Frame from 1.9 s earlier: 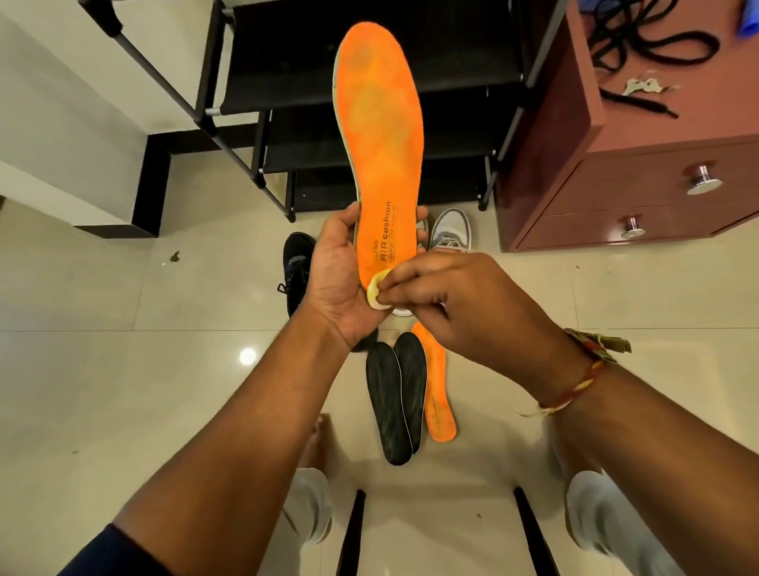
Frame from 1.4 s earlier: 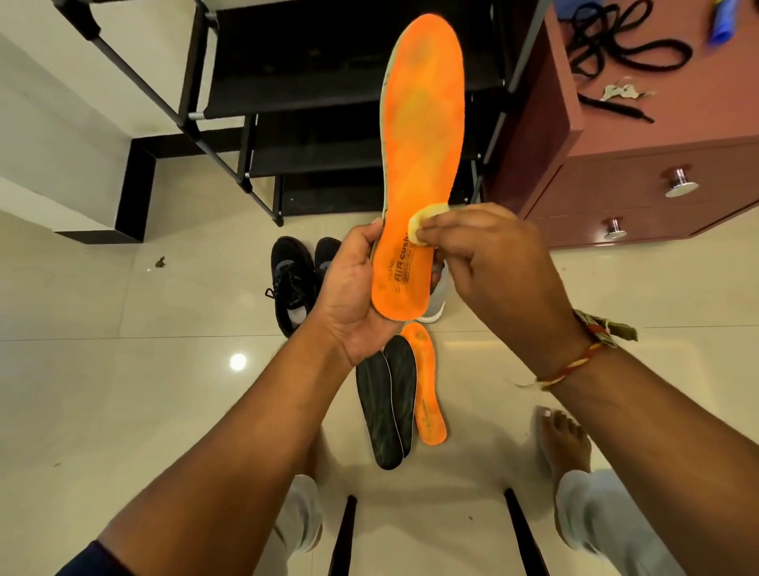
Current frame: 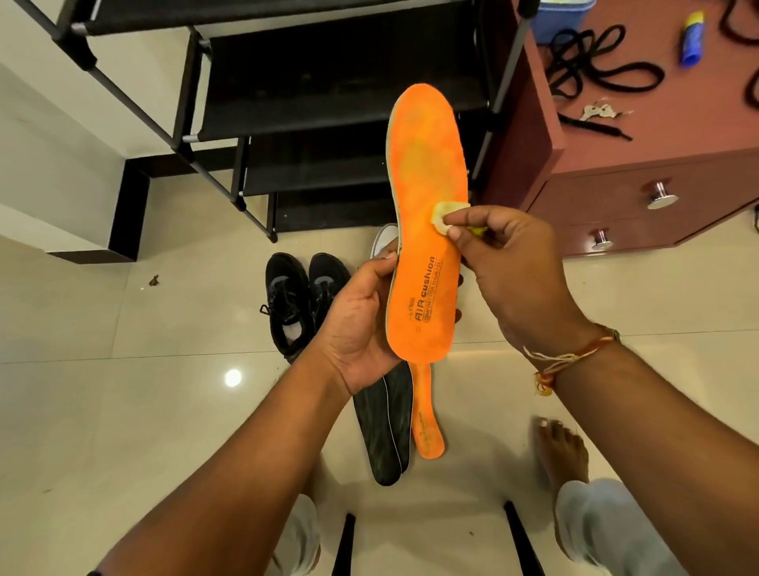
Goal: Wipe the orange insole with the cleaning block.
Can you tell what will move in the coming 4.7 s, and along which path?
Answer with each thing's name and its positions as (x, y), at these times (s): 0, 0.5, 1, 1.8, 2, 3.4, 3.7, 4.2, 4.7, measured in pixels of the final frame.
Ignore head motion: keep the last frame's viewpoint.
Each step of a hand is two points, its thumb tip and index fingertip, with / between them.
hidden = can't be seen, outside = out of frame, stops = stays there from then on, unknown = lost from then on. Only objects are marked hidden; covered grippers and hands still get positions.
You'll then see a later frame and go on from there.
orange insole: (427, 223) (380, 241) (381, 243) (381, 243) (402, 241) (427, 286) (412, 311) (407, 319) (416, 334)
yellow cleaning block: (448, 217) (405, 242) (366, 279) (362, 287) (378, 268) (456, 209) (414, 234) (374, 271) (422, 227)
left hand: (396, 256)/(436, 251) (342, 228)/(419, 238) (329, 228)/(440, 242) (329, 224)/(418, 233) (350, 232)/(434, 241) (382, 245)/(442, 257) (340, 226)/(416, 231) (345, 225)/(433, 241) (369, 237)/(439, 250)
right hand: (455, 225)/(448, 212) (408, 255)/(404, 246) (381, 291)/(366, 275) (375, 301)/(362, 290) (391, 282)/(378, 272) (451, 217)/(452, 198) (410, 256)/(405, 227) (389, 285)/(374, 269) (431, 243)/(423, 228)

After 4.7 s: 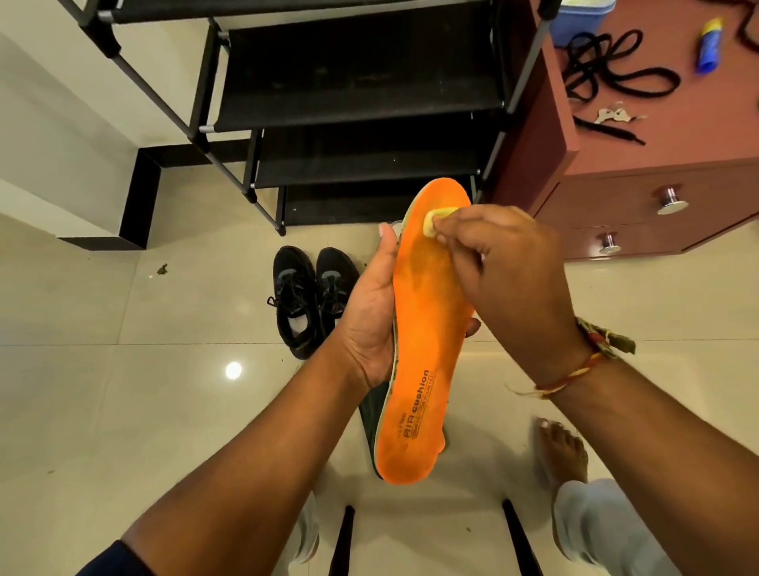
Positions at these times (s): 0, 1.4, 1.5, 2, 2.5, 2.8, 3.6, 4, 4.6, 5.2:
orange insole: (427, 327) (425, 328) (425, 326) (405, 321) (421, 327) (406, 321) (400, 316) (418, 328) (403, 325) (415, 325)
yellow cleaning block: (438, 222) (429, 226) (425, 224) (384, 271) (452, 210) (380, 270) (389, 275) (398, 263) (381, 273) (448, 210)
left hand: (385, 231)/(453, 246) (378, 230)/(449, 239) (378, 230)/(450, 239) (363, 223)/(445, 239) (387, 222)/(451, 243) (361, 221)/(442, 242) (355, 219)/(427, 239) (382, 228)/(451, 248) (361, 222)/(431, 243) (377, 222)/(447, 242)
right hand: (446, 238)/(438, 223) (437, 235)/(442, 221) (431, 245)/(439, 218) (405, 292)/(389, 270) (467, 227)/(459, 201) (383, 295)/(380, 269) (409, 292)/(395, 276) (422, 265)/(402, 253) (406, 284)/(384, 273) (463, 227)/(458, 209)

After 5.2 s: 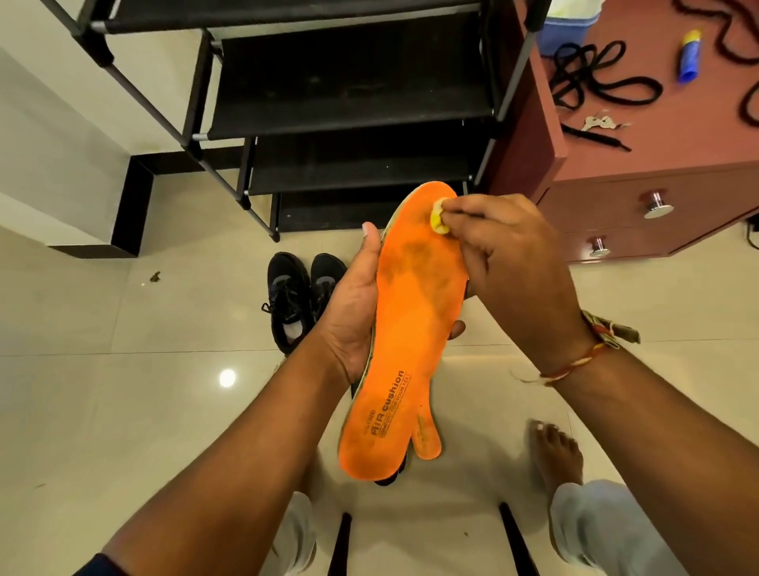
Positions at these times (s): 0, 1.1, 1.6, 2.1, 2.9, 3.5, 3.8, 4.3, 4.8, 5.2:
orange insole: (409, 329) (396, 326) (407, 330) (365, 298) (408, 308) (406, 293) (399, 279) (412, 263) (364, 232) (418, 259)
yellow cleaning block: (440, 216) (375, 275) (419, 238) (371, 296) (378, 272) (375, 275) (402, 250) (420, 231) (355, 297) (423, 225)
left hand: (371, 228)/(439, 247) (354, 225)/(427, 245) (368, 225)/(439, 247) (315, 198)/(385, 229) (353, 220)/(429, 242) (333, 215)/(406, 229) (324, 210)/(389, 217) (379, 228)/(428, 237) (314, 210)/(404, 212) (366, 233)/(440, 238)
right hand: (455, 233)/(449, 215) (400, 284)/(380, 278) (439, 247)/(428, 235) (391, 306)/(374, 304) (402, 288)/(377, 278) (399, 282)/(379, 274) (418, 265)/(405, 247) (433, 240)/(427, 220) (380, 304)/(356, 293) (435, 235)/(431, 219)

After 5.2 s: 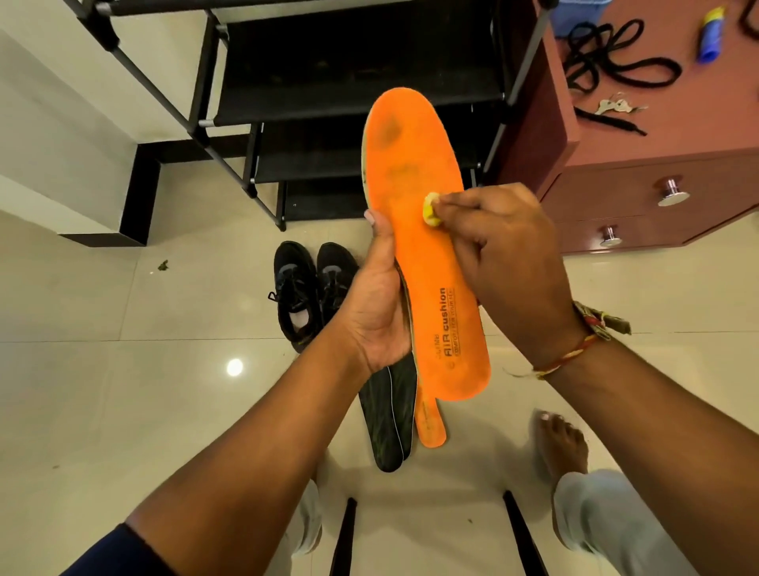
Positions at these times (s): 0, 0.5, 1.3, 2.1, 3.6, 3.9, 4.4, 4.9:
orange insole: (426, 245) (376, 211) (338, 212) (399, 167) (379, 156) (386, 170) (412, 161) (438, 177)
yellow cleaning block: (432, 209) (375, 273) (369, 289) (425, 223) (412, 234) (391, 249) (406, 234) (461, 193)
left hand: (374, 217)/(448, 223) (319, 192)/(416, 196) (274, 186)/(358, 178) (374, 205)/(450, 215) (355, 199)/(439, 216) (365, 205)/(437, 215) (383, 216)/(450, 226) (403, 219)/(459, 228)
right hand: (443, 219)/(440, 203) (397, 275)/(376, 268) (389, 292)/(374, 278) (440, 233)/(434, 219) (416, 247)/(418, 239) (393, 268)/(387, 258) (408, 250)/(399, 242) (466, 198)/(463, 183)

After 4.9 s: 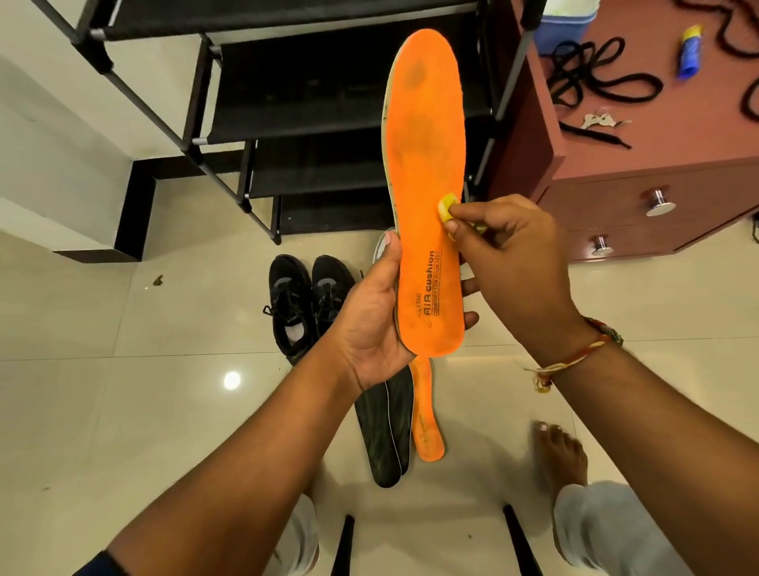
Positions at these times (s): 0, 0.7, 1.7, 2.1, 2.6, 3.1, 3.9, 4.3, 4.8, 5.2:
orange insole: (426, 194) (387, 245) (423, 260) (442, 282) (418, 289) (413, 315) (423, 338) (429, 349) (409, 333) (409, 322)
yellow cleaning block: (448, 209) (382, 264) (403, 238) (475, 196) (448, 208) (416, 236) (395, 231) (396, 226) (376, 255) (405, 236)
left hand: (392, 236)/(448, 243) (327, 221)/(434, 237) (375, 233)/(449, 243) (396, 245)/(468, 265) (370, 237)/(422, 250) (338, 218)/(424, 224) (360, 229)/(452, 236) (381, 235)/(453, 244) (335, 214)/(440, 230) (334, 214)/(437, 221)
right hand: (453, 214)/(450, 199) (393, 277)/(382, 261) (412, 247)/(407, 238) (481, 201)/(477, 187) (455, 220)/(451, 202) (423, 245)/(419, 228) (401, 244)/(397, 234) (407, 236)/(397, 224) (385, 267)/(370, 253) (410, 244)/(409, 236)

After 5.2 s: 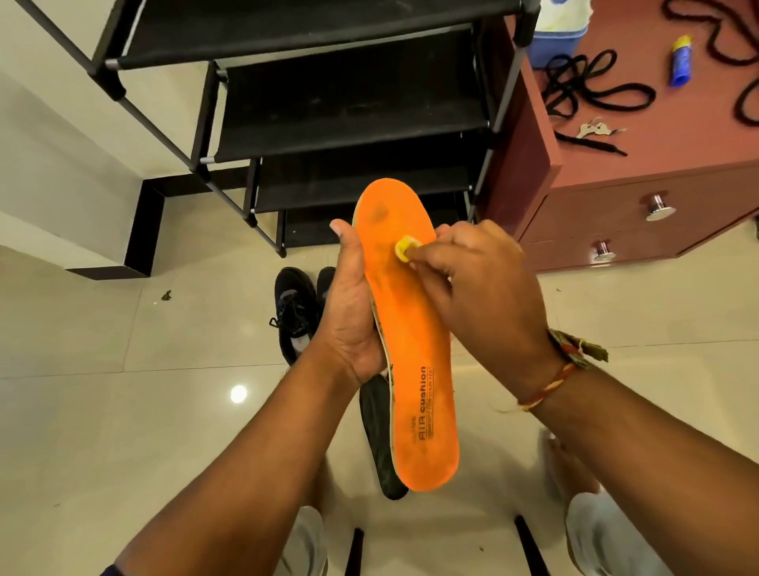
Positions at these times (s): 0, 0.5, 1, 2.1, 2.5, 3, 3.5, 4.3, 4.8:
orange insole: (413, 331) (402, 325) (386, 304) (396, 235) (363, 227) (312, 216) (340, 229) (424, 240) (415, 261)
yellow cleaning block: (407, 248) (378, 277) (394, 268) (413, 252) (386, 276) (386, 282) (371, 288) (448, 219) (436, 233)
left hand: (338, 228)/(437, 233) (323, 226)/(421, 224) (301, 221)/(379, 210) (352, 241)/(441, 245) (327, 227)/(426, 244) (270, 219)/(370, 215) (299, 229)/(405, 237) (376, 247)/(444, 248) (368, 236)/(424, 242)
right hand: (411, 255)/(411, 248) (383, 290)/(377, 278) (399, 277)/(397, 265) (418, 261)/(417, 244) (390, 287)/(384, 273) (389, 293)/(387, 279) (379, 299)/(374, 287) (450, 224)/(447, 216) (441, 240)/(439, 228)

